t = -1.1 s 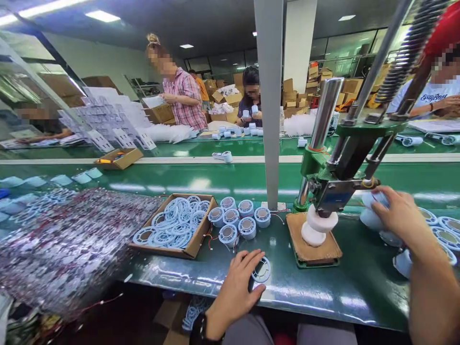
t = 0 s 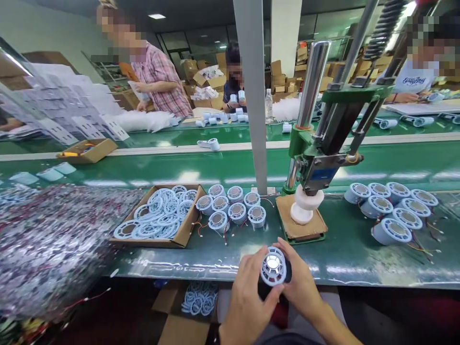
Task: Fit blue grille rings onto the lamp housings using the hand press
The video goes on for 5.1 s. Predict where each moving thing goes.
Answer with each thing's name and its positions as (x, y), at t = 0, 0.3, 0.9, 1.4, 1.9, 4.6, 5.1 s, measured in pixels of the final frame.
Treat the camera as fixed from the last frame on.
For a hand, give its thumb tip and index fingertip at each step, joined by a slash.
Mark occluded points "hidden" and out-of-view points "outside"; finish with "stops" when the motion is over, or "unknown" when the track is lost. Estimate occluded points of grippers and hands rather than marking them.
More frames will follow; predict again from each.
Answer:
hand press lever with red knob: (392, 72) (392, 72) (392, 72) (392, 72) (392, 72) (380, 73) (386, 70)
light blue lamp housing: (274, 270) (273, 265) (284, 284) (287, 292) (289, 293) (309, 212) (311, 216)
blue grille ring: (273, 265) (272, 260) (283, 286) (287, 301) (290, 300) hidden hidden
left hand: (269, 281)/(266, 249) (268, 269)/(268, 242) (294, 307)/(257, 267) (306, 328)/(264, 282) unknown
right hand: (279, 274)/(273, 242) (276, 273)/(273, 242) (278, 295)/(311, 257) (291, 306)/(317, 277) (293, 309)/(300, 279) outside unknown

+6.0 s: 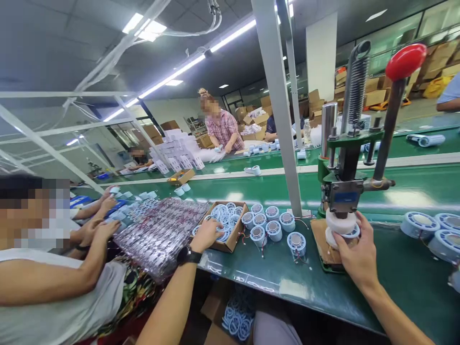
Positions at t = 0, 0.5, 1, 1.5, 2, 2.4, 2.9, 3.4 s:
light blue lamp housing: (346, 235) (390, 244) (394, 242) stops
light blue lamp housing: (296, 244) (296, 244) (301, 251) (315, 282) (312, 283) (316, 290) (319, 298) (312, 300)
blue grille ring: (348, 230) (393, 239) (397, 238) stops
blue grille ring: (219, 229) (280, 282) (285, 272) (290, 261) (312, 280) (316, 291) (320, 304) (312, 302)
left hand: (226, 222)/(223, 217) (273, 291)/(280, 290) (288, 282)/(282, 251) (290, 270)/(285, 246) (313, 284)/(301, 251) (327, 307)/(291, 261) (332, 331)/(283, 265) (322, 333)/(275, 264)
right hand: (335, 228)/(354, 210) (382, 242)/(374, 228) (298, 257)/(289, 239) (311, 287)/(312, 262) (311, 288)/(314, 260) (313, 292)/(332, 259) (319, 315)/(350, 275) (310, 318)/(341, 273)

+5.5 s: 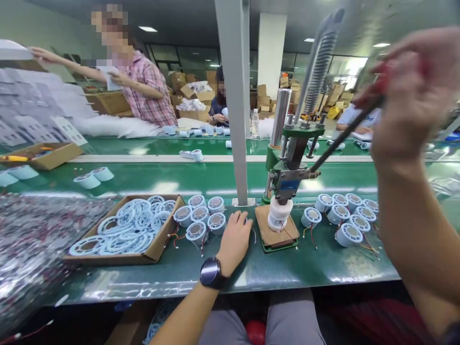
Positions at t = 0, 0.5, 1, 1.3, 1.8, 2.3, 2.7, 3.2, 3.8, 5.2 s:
hand press lever with red knob: (356, 125) (328, 117) stops
light blue lamp housing: (278, 218) (278, 218) (295, 210) (304, 212) (310, 213) stops
light blue lamp housing: (242, 222) (239, 238) (239, 238) (239, 238) (238, 238) (258, 264) (256, 265) (256, 266) (255, 268) (249, 271)
blue grille ring: hidden (277, 215) (297, 207) (305, 208) (312, 210) stops
blue grille ring: hidden hidden (153, 220) (191, 238) (231, 265) (230, 256) (217, 250) (222, 254) (255, 261) (254, 261)
left hand: (241, 229)/(253, 223) (160, 236)/(177, 220) (157, 218)/(153, 221) (180, 246)/(182, 249) (224, 278)/(228, 249) (234, 267)/(225, 243) (210, 244)/(219, 242) (217, 252)/(222, 243) (249, 273)/(250, 242) (261, 269)/(245, 243)
right hand: (391, 69)/(358, 66) (289, 209)/(306, 186) (290, 211)/(292, 198) (304, 211)/(298, 207) (238, 243)/(229, 231) (256, 269)/(252, 253) (254, 268)/(251, 252) (254, 270)/(252, 252) (259, 275)/(258, 246) (255, 275)/(254, 241)

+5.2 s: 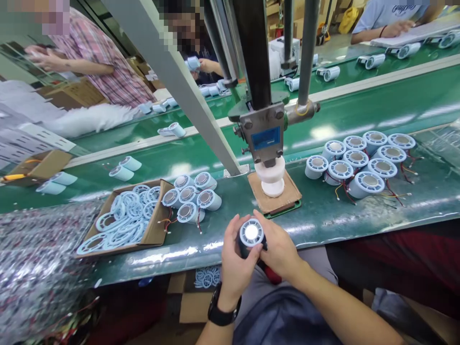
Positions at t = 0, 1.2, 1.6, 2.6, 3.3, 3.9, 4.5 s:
light blue lamp housing: (252, 238) (261, 230) (276, 235) (314, 218) (307, 215) (307, 219) (246, 227)
blue grille ring: (252, 232) (262, 223) (278, 227) (314, 212) (308, 208) (306, 211) (224, 228)
left hand: (258, 239)/(238, 216) (261, 241)/(240, 215) (275, 242)/(257, 214) (315, 227)/(307, 200) (314, 225)/(304, 203) (312, 230)/(302, 208) (224, 240)/(215, 225)
right hand: (257, 242)/(249, 212) (253, 245)/(255, 213) (270, 248)/(276, 207) (307, 228)/(305, 204) (306, 228)/(304, 202) (305, 235)/(302, 205) (244, 243)/(238, 217)

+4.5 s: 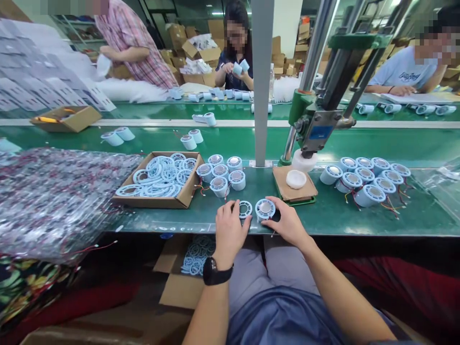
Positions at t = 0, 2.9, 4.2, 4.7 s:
left hand: (246, 215)/(241, 202) (79, 188)/(70, 184) unknown

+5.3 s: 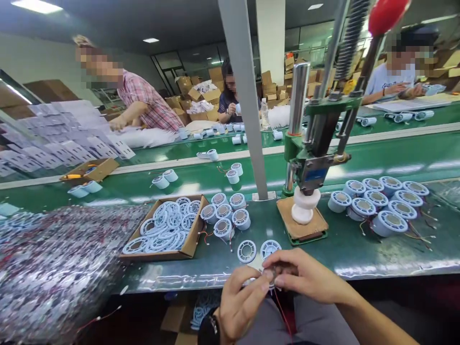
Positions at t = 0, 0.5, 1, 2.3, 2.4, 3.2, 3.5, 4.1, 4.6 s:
light blue lamp housing: (270, 251) (270, 251) (272, 255) (273, 250) (273, 251) (274, 253) (276, 259) (276, 260) (279, 267)
blue grille ring: (247, 251) (247, 251) (247, 251) (247, 251) (247, 251) (247, 250) (270, 253) (276, 254) (280, 263)
silver disc with wires: (272, 274) (282, 274) (288, 249) (272, 247) (272, 248) (273, 249) (275, 255) (276, 254) (280, 261)
left hand: (258, 290)/(270, 288) (269, 282)/(269, 267) (261, 266)/(261, 247) (278, 265)/(266, 230) (277, 263)/(266, 230) (248, 257)/(245, 240) (266, 260)/(259, 234) (275, 263)/(264, 236) (283, 270)/(250, 245)
right hand: (272, 281)/(263, 273) (287, 298)/(274, 266) (286, 260)/(279, 247) (276, 252)/(266, 252) (276, 252)/(267, 252) (275, 258)/(271, 236) (282, 264)/(278, 236) (280, 263)/(282, 230) (279, 271)/(286, 231)

